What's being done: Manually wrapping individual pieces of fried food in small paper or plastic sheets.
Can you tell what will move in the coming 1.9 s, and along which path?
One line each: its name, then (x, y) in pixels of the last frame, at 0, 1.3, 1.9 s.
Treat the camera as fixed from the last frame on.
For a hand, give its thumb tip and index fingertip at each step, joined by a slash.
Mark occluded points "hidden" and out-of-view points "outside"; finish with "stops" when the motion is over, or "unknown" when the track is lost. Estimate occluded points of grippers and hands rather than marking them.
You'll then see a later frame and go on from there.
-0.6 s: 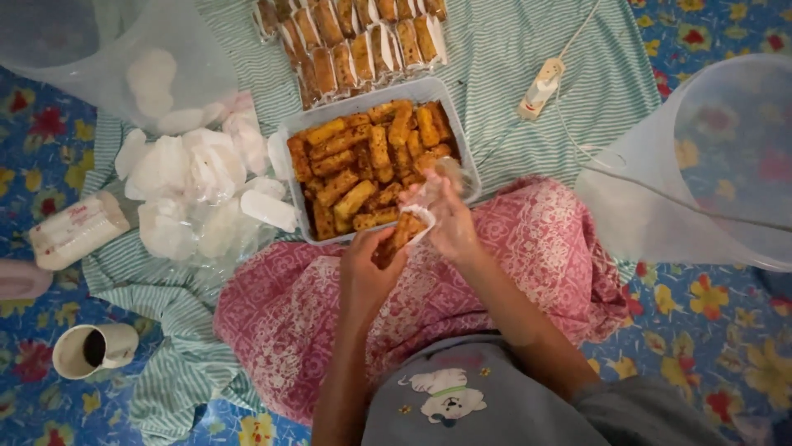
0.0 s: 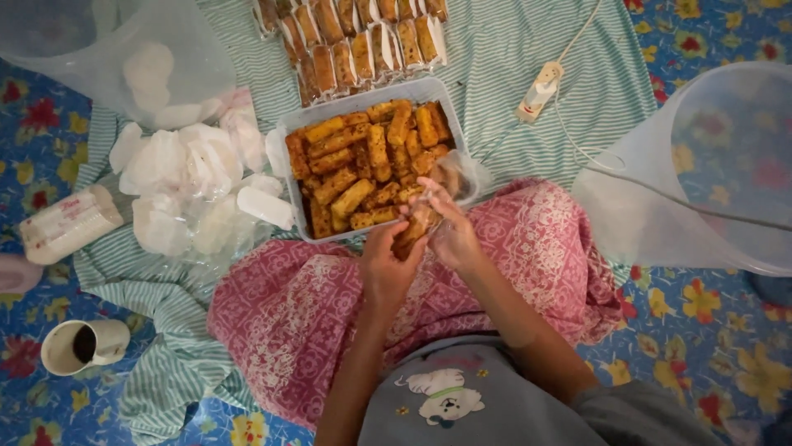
fried food stick with white paper liner: (413, 229) (427, 206) (439, 184)
right hand: (432, 194)/(419, 177) (422, 187)/(421, 173) (413, 200)/(415, 190)

